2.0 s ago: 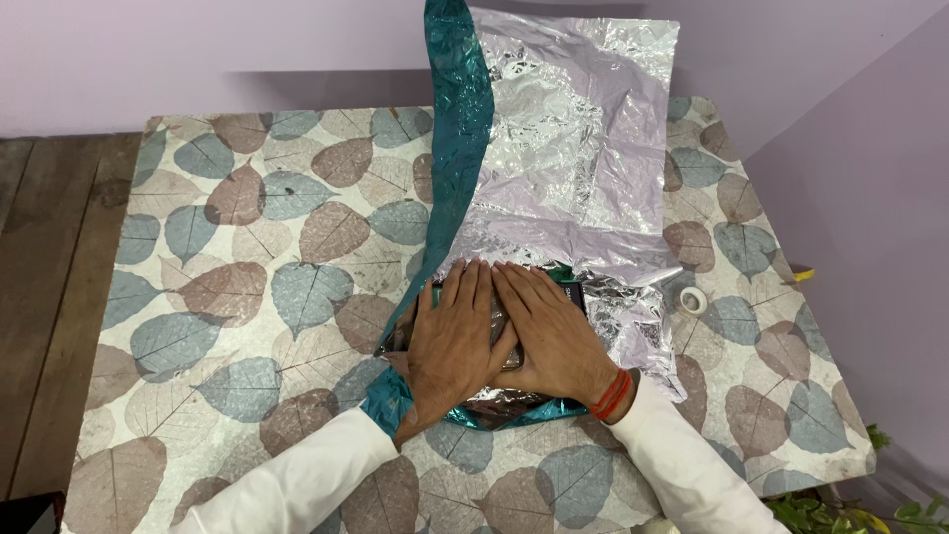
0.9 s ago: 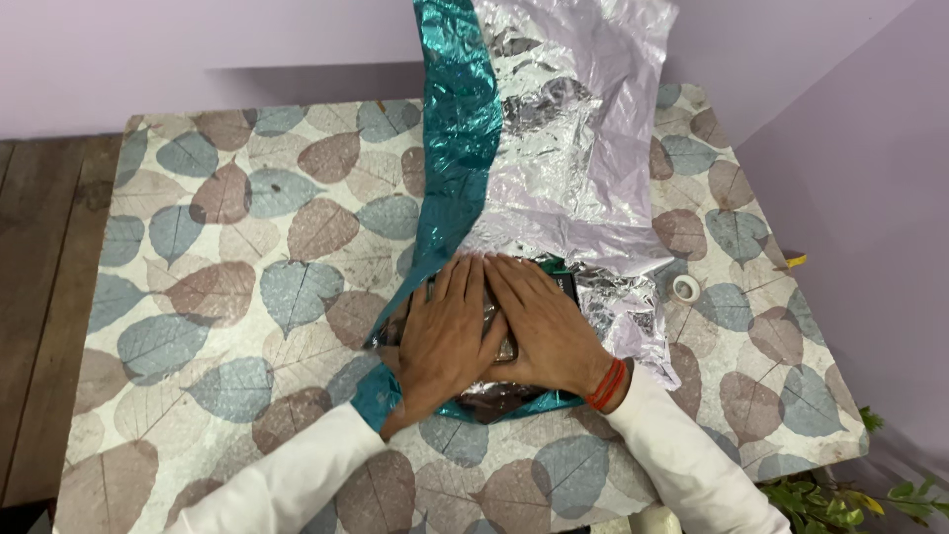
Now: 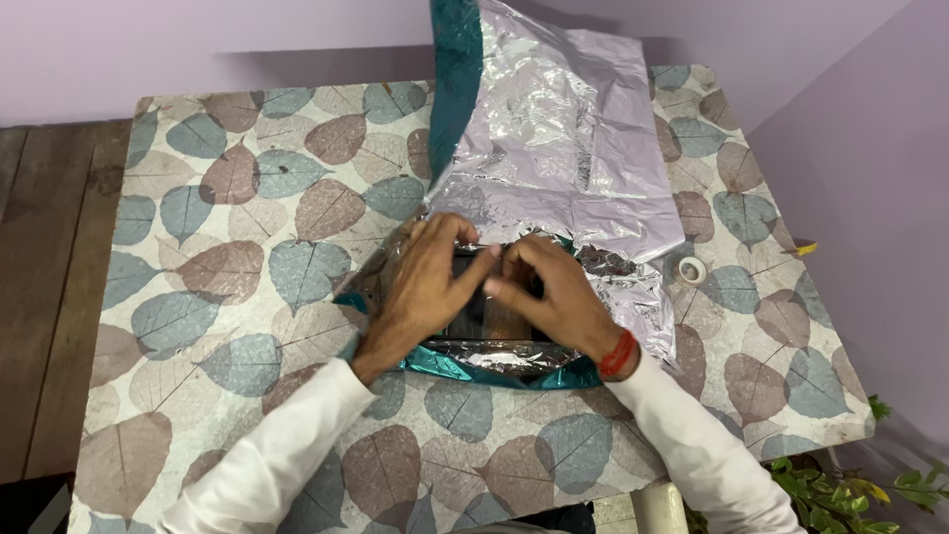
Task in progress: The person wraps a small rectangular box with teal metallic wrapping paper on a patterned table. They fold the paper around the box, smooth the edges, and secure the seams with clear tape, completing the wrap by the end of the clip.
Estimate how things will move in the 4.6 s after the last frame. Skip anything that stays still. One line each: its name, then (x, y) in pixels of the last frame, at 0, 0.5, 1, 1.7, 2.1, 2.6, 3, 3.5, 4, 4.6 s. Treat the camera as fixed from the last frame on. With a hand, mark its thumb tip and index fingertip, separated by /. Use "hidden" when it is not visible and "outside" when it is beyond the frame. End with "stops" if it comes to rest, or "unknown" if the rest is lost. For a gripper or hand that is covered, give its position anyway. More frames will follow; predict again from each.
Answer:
teal and silver metallic wrapping paper: (537, 200) (511, 193) (506, 195) (501, 211) (506, 213) (509, 212) (507, 212) (519, 216) (513, 211) (498, 207)
left hand: (489, 255)/(466, 242) (467, 306)/(405, 275) (474, 357)/(447, 243) (485, 374)/(484, 249) (456, 379)/(466, 250) (458, 371)/(438, 254) (455, 376)/(456, 253) (462, 360)/(487, 263) (455, 337)/(446, 319) (497, 333)/(493, 309)
right hand: (492, 291)/(514, 279) (495, 357)/(491, 269) (484, 362)/(490, 273) (486, 356)/(503, 265) (502, 357)/(507, 262) (501, 356)/(509, 262) (507, 400)/(506, 332) (505, 368)/(509, 352) (515, 358)/(526, 339) (518, 323)/(537, 317)

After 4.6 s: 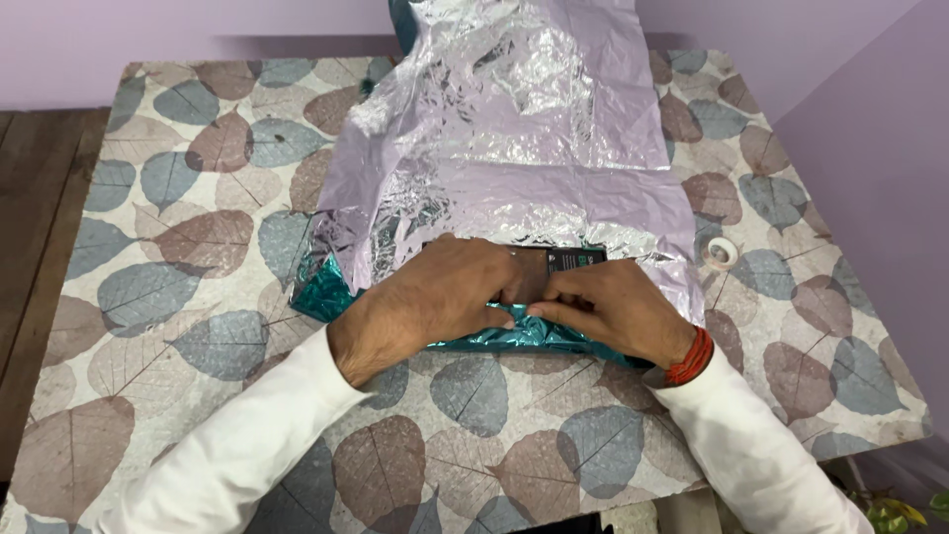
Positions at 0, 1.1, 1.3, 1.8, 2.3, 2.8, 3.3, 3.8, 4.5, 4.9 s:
teal and silver metallic wrapping paper: (512, 185) (489, 190) (485, 184) (499, 177) (509, 182) (514, 185) (509, 184) (506, 185) (507, 194) (504, 196)
left hand: (511, 328)/(506, 302) (496, 318)/(489, 298) (494, 315)/(487, 297) (499, 327)/(506, 254) (501, 327)/(504, 244) (502, 324)/(517, 249) (503, 326)/(520, 257) (501, 326)/(516, 257) (497, 331)/(509, 257) (498, 353)/(499, 268)
right hand: (534, 316)/(555, 311) (533, 313)/(569, 315) (534, 334)/(560, 312) (539, 326)/(561, 317) (538, 314)/(561, 309) (536, 310)/(564, 303) (520, 325)/(527, 265) (522, 319)/(529, 275) (525, 350)/(532, 327) (533, 325)/(533, 305)

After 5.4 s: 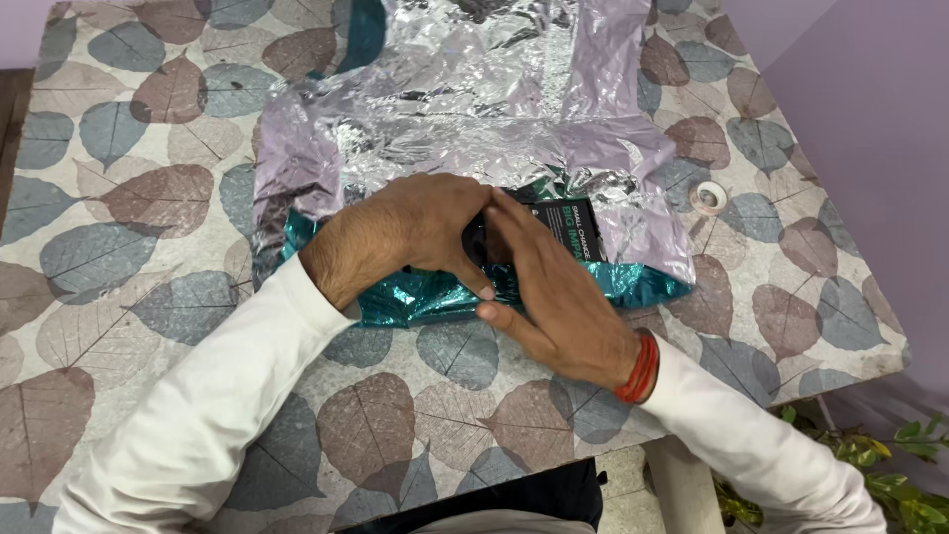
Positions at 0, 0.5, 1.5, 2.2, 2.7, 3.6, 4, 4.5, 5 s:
small black and green box: (501, 245) (495, 240) (478, 229) (479, 229) (468, 231) (466, 227) (465, 229) (482, 238) (477, 241)
teal and silver metallic wrapping paper: (482, 145) (458, 124) (447, 134) (475, 125) (468, 124) (466, 117) (488, 123) (486, 140) (499, 143)
left hand: (482, 304)/(476, 219) (482, 305)/(493, 220) (539, 293)/(546, 230) (536, 293)/(540, 225) (582, 309)/(588, 201) (582, 289)/(586, 207) (585, 291)/(579, 217) (591, 308)/(592, 196) (497, 297)/(497, 233)
right hand: (477, 305)/(495, 203) (512, 253)/(512, 173) (603, 258)/(625, 265) (585, 278)/(601, 189) (565, 274)/(583, 213) (594, 261)/(610, 194) (601, 245)/(635, 178) (594, 252)/(605, 197) (510, 269)/(516, 179)

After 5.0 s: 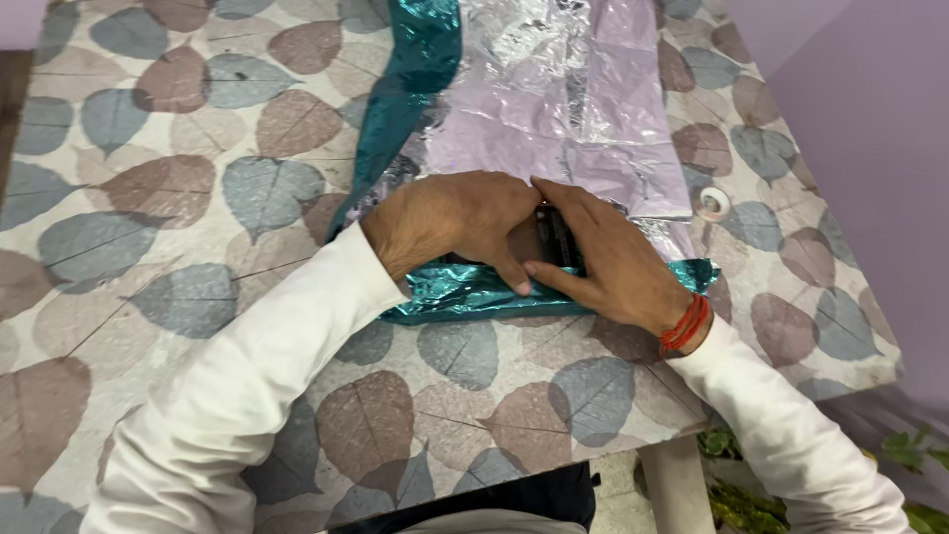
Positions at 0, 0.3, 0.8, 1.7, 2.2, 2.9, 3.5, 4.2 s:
teal and silver metallic wrapping paper: (526, 145) (535, 137) (530, 138) (482, 147) (493, 149) (501, 155) (490, 156) (487, 166)
left hand: (517, 299)/(517, 235) (519, 290)/(501, 234) (472, 288)/(483, 183) (360, 282)/(369, 251) (334, 296)/(345, 254) (300, 266)/(302, 227) (280, 296)/(288, 261) (356, 299)/(357, 213)
right hand: (533, 271)/(541, 182) (531, 259)/(534, 194) (454, 286)/(458, 259) (366, 288)/(373, 278) (364, 289)/(383, 282) (363, 277)/(384, 277) (367, 300)/(392, 288) (451, 296)/(450, 261)

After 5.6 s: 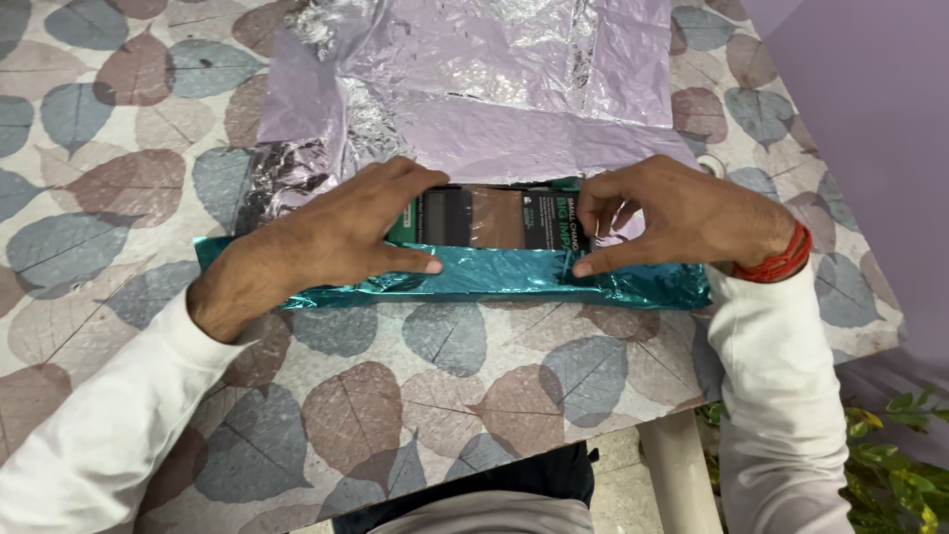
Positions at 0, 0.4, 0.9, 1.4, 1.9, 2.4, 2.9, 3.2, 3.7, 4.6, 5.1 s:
small black and green box: (489, 223) (490, 224) (483, 227) (486, 230) (488, 228) (486, 227) (486, 216) (485, 215) (488, 215) (491, 245) (490, 230)
teal and silver metallic wrapping paper: (474, 141) (473, 141) (475, 140) (476, 144) (481, 142) (483, 141) (473, 138) (467, 136) (487, 133) (502, 125) (489, 122)
left hand: (439, 273)/(444, 178) (436, 275)/(446, 184) (452, 297)/(439, 172) (439, 321)/(437, 186) (437, 318)/(429, 194) (435, 317)/(428, 194) (447, 301)/(419, 208) (464, 309)/(436, 169) (444, 273)/(434, 251) (449, 306)/(442, 242) (451, 266)/(435, 210)
right hand: (580, 277)/(599, 237) (531, 311)/(499, 193) (492, 316)/(471, 187) (500, 336)/(468, 190) (496, 332)/(478, 284) (491, 314)/(471, 278) (490, 308)/(469, 250) (484, 300)/(470, 249) (483, 291)/(487, 245) (505, 290)/(502, 223) (519, 271)/(539, 210)

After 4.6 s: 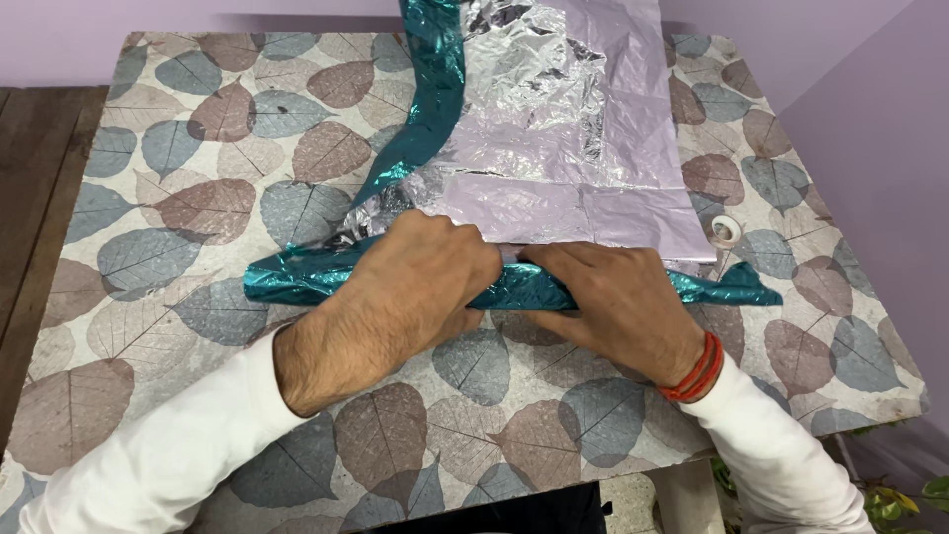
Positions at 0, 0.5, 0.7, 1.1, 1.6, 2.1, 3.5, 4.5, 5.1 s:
small black and green box: (519, 274) (519, 262) (524, 258) (530, 256) (539, 260) (543, 259) (568, 258) (511, 253) (508, 234)
teal and silver metallic wrapping paper: (534, 171) (522, 168) (523, 169) (527, 170) (533, 173) (532, 167) (533, 171) (522, 176) (510, 158)
left hand: (479, 328)/(476, 270) (483, 291)/(471, 241) (481, 294)/(473, 238) (477, 288)/(465, 235) (477, 290)/(469, 230) (500, 304)/(462, 231) (555, 286)/(555, 222) (455, 281)/(450, 231) (453, 228)/(441, 179)
right hand: (530, 317)/(530, 255) (544, 300)/(563, 246) (558, 299)/(585, 247) (550, 293)/(561, 216) (612, 303)/(612, 240) (614, 290)/(621, 230) (575, 295)/(581, 225) (525, 280)/(553, 223) (522, 224)/(534, 191)

